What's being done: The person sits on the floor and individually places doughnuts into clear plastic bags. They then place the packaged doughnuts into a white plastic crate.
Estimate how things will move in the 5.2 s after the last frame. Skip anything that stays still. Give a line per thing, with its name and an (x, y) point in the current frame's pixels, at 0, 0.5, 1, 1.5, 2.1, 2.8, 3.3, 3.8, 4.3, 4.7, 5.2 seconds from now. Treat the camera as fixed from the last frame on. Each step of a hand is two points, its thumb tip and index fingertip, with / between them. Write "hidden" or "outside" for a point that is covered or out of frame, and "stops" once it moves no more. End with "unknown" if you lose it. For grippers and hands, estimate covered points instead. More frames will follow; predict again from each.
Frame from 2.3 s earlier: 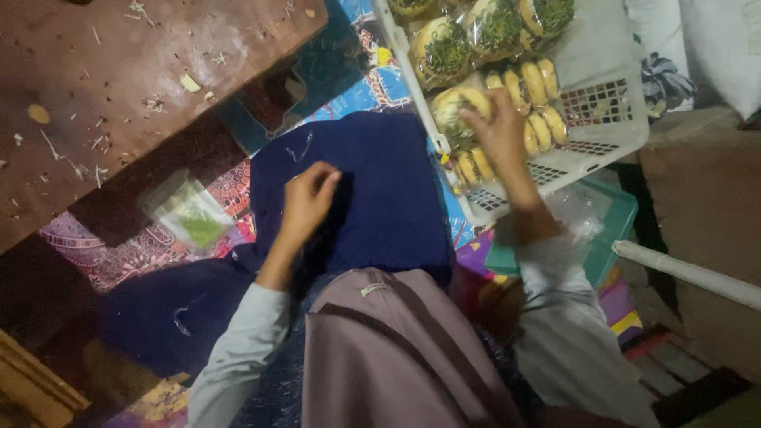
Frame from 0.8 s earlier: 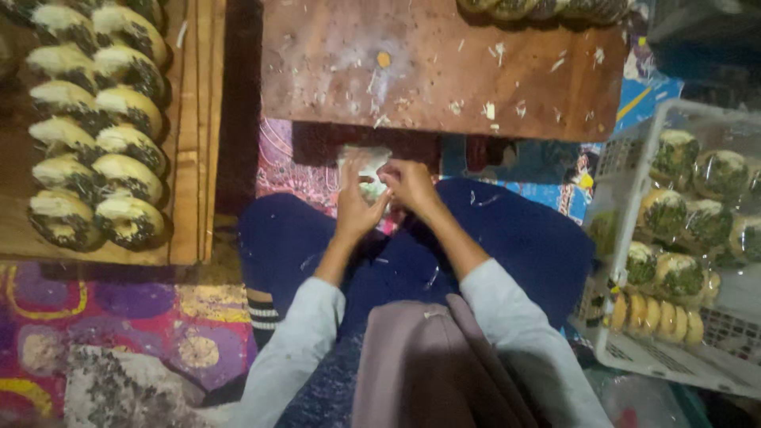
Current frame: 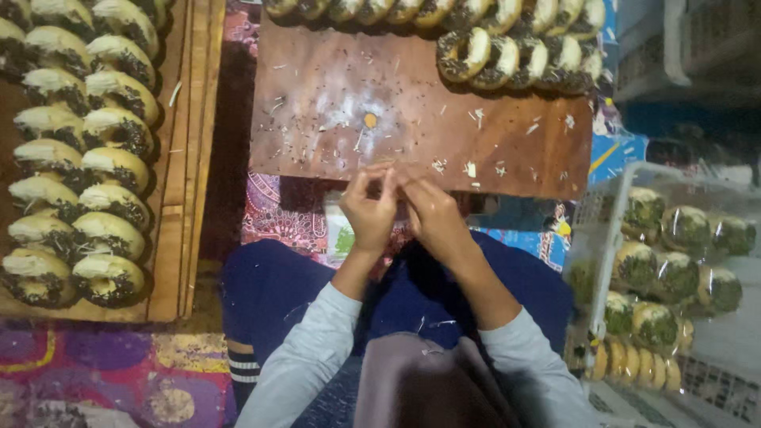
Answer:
chocolate and cheese doughnut: (464, 55) (464, 55) (459, 105) (408, 125) (331, 185) (281, 322) (314, 296) (295, 313) (277, 334) (295, 323) (285, 319)
clear plastic bag: (386, 181) (370, 99) (354, 94) (405, 119) (326, 188) (281, 316) (311, 297) (294, 311) (274, 330) (293, 321) (285, 319)
left hand: (395, 173)/(391, 170) (362, 94)/(351, 73) (325, 92)/(356, 79) (422, 171)/(376, 140) (358, 236)/(353, 221) (248, 304)/(251, 296) (260, 311)/(261, 303) (298, 298)/(296, 287) (233, 323)/(250, 297) (238, 317)/(267, 301) (256, 327)/(263, 335)
right hand: (409, 192)/(402, 168) (441, 94)/(466, 46) (441, 132)/(472, 75) (393, 160)/(430, 111) (347, 217)/(349, 168) (270, 324)/(275, 317) (311, 263)/(303, 247) (290, 293)/(274, 277) (309, 265)/(307, 241) (304, 299)/(288, 298) (299, 292)/(317, 300)

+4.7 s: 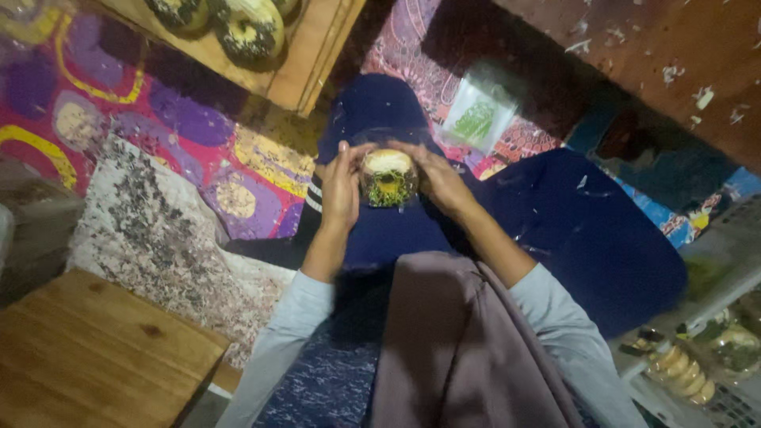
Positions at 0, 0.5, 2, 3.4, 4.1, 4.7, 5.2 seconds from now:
chocolate and cheese doughnut: (388, 177) (394, 163) (538, 157) stops
chocolate and cheese doughnut: outside outside outside outside outside outside (641, 18)
clear plastic bag: (388, 174) (394, 163) (538, 157) stops
clear plastic bag: hidden hidden hidden (487, 88) (569, 57) outside outside
left hand: (343, 143)/(371, 142) (364, 157)/(365, 170) (445, 71)/(447, 64) (475, 80)/(474, 74) (559, 100)/(567, 85) outside outside
right hand: (416, 154)/(394, 147) (416, 144)/(427, 161) (575, 143)/(589, 147) (495, 95)/(500, 81) (546, 90)/(573, 45) (738, 1)/outside (604, 55)/(674, 5)

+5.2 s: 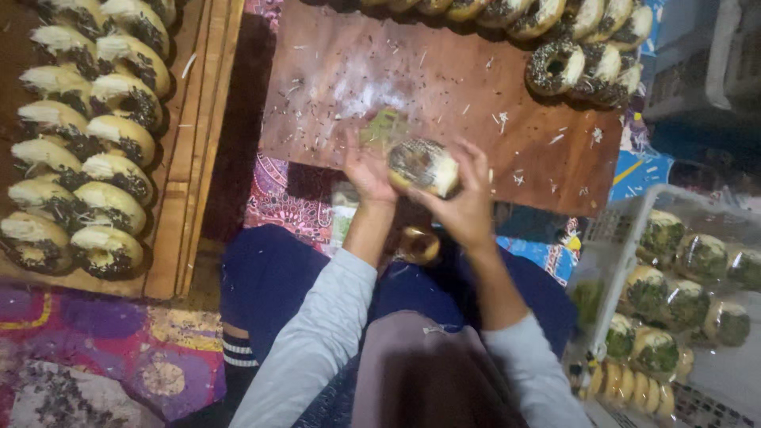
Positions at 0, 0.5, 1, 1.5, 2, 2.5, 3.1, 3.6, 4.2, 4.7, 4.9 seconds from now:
chocolate and cheese doughnut: (422, 168) (360, 201) (283, 339) (282, 341) (307, 327) (298, 312) (436, 264) (437, 261) stops
clear plastic bag: (385, 133) (356, 204) (284, 327) (280, 335) (306, 322) (298, 312) (436, 265) (437, 261) stops
clear plastic bag: hidden hidden hidden hidden hidden hidden (365, 216) (384, 229) (426, 191) (438, 97) (453, 122)
left hand: (346, 134)/(373, 115) (402, 266)/(367, 215) (271, 304)/(280, 296) (258, 327)/(262, 315) (261, 309)/(286, 299) (273, 321)/(278, 333) (384, 214)/(384, 214) (373, 213)/(369, 204) (411, 165)/(402, 145) (445, 117)/(454, 100) (439, 95)/(437, 89)
right hand: (414, 193)/(447, 147) (369, 235)/(385, 179) (283, 327)/(295, 318) (323, 289)/(327, 272) (321, 296)/(307, 296) (330, 298)/(337, 304) (446, 240)/(453, 227) (406, 235)/(406, 221) (431, 215)/(431, 200) (458, 139)/(459, 101) (469, 135)/(467, 117)

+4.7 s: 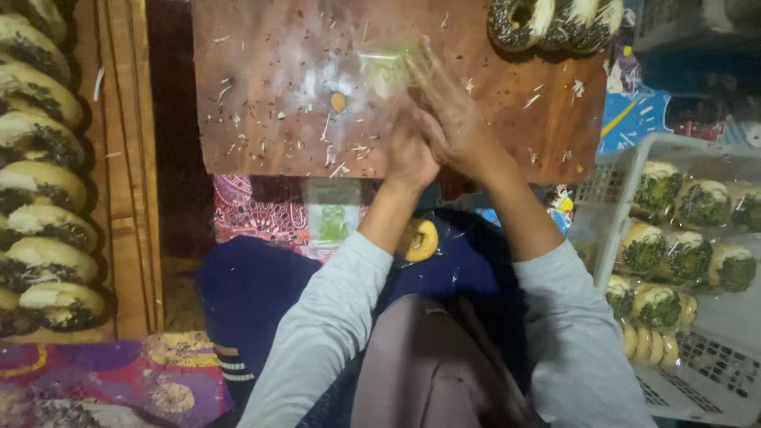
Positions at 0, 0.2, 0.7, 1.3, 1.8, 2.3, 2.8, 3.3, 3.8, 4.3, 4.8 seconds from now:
chocolate and cheese doughnut: (521, 20) (521, 20) (505, 55) (410, 155) (347, 218) (305, 239) (258, 349) (239, 416) (248, 384) (260, 373) (236, 394)
clear plastic bag: (392, 71) (416, 97) (385, 81) (390, 121) (329, 174) (321, 197) (285, 300) (271, 363) (276, 331) (279, 331) (266, 341)
left hand: (404, 93)/(414, 70) (395, 66)/(392, 58) (348, 70)/(374, 60) (434, 188)/(382, 147) (314, 206)/(296, 187) (360, 234)/(333, 222) (277, 324)/(272, 320) (252, 332)/(251, 319) (260, 360)/(253, 345) (246, 327)/(260, 316) (236, 345)/(247, 339)
right hand: (422, 119)/(416, 75) (434, 112)/(430, 91) (494, 92)/(532, 24) (407, 162)/(442, 112) (358, 213)/(376, 166) (342, 215)/(347, 179) (291, 310)/(293, 281) (253, 371)/(230, 361) (307, 341)/(295, 306) (289, 313)/(286, 309) (291, 346)/(284, 326)

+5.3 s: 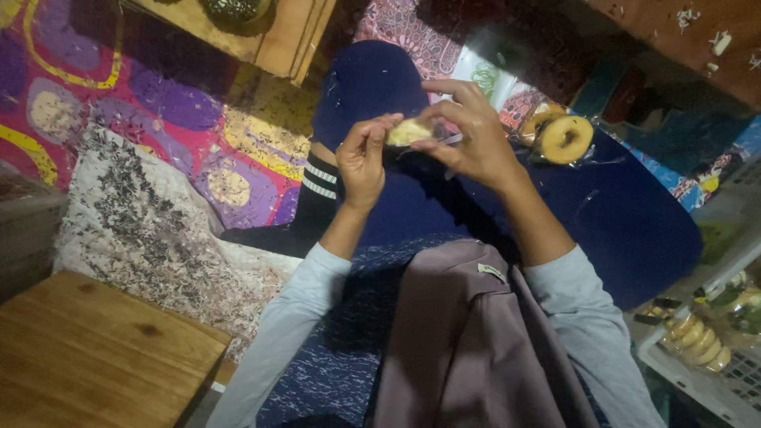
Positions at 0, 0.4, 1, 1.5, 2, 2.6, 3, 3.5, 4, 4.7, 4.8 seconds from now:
chocolate and cheese doughnut: (539, 124) (539, 124) (539, 124) (539, 124) (539, 124) (539, 124) (539, 124) (539, 124) (543, 135) (641, 272) (711, 289)
chocolate and cheese doughnut: (565, 138) (565, 138) (565, 138) (565, 138) (565, 138) (565, 138) (548, 143) (672, 251) (670, 310) (703, 315) (703, 315)
chocolate and cheese doughnut: (408, 134) (417, 132) (400, 128) (397, 128) (414, 143) (621, 237) (750, 325) outside stops
clear plastic bag: (539, 124) (539, 124) (539, 124) (539, 124) (539, 124) (539, 124) (539, 124) (539, 124) (543, 135) (641, 272) (711, 289)
clear plastic bag: (565, 138) (565, 138) (565, 138) (565, 138) (565, 138) (565, 138) (548, 143) (672, 251) (670, 310) (703, 315) (703, 315)
clear plastic bag: (408, 134) (417, 132) (400, 128) (397, 125) (414, 143) (621, 237) (750, 325) outside stops
left hand: (379, 128)/(389, 126) (391, 128)/(398, 129) (368, 113)/(381, 117) (360, 113)/(366, 120) (379, 160)/(376, 169) (548, 234)/(570, 224) (524, 163)/(564, 120) (664, 207)/(658, 244) (501, 152)/(541, 106) (586, 221)/(588, 249) (602, 254)/(585, 286)
right hand: (415, 149)/(421, 120) (418, 154)/(419, 124) (429, 135)/(428, 116) (435, 100)/(433, 130) (462, 131)/(469, 107) (632, 241)/(622, 225) (757, 337)/(736, 329) (686, 290)/outside (672, 317)/(681, 318) (595, 283)/(660, 259) (632, 282)/(699, 271)

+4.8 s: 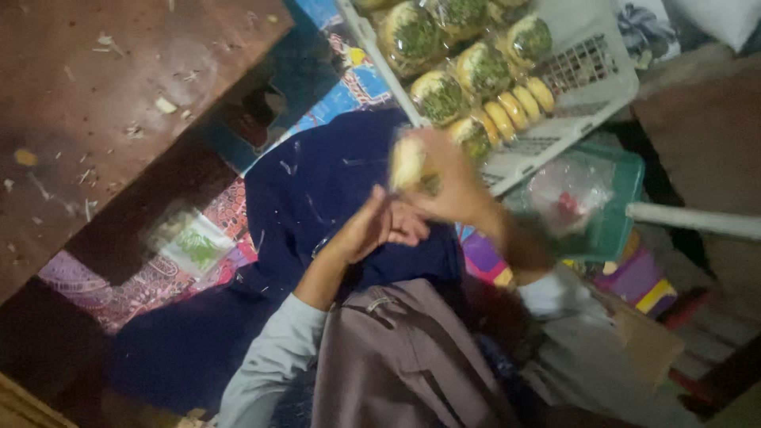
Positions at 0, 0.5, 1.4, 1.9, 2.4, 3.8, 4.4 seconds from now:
chocolate and cheese doughnut: (415, 165) (452, 143) (512, 108) stops
chocolate and cheese doughnut: hidden hidden outside outside outside outside (52, 167)
clear plastic bag: (415, 165) (452, 143) (512, 108) stops
clear plastic bag: hidden (179, 203) (195, 208) (164, 232) (163, 216) (41, 120) (60, 155)
left hand: (378, 196)/(409, 215) (210, 255)/(197, 253) (185, 197)/(184, 194) (144, 215)/(99, 194) (161, 211)/(165, 206) outside/(3, 108) (27, 180)/(18, 125)
right hand: (409, 189)/(420, 132) (468, 39)/(490, 0) (178, 189)/(172, 159) (180, 219)/(182, 216) (186, 201)/(180, 196) outside (128, 182)/(58, 104)

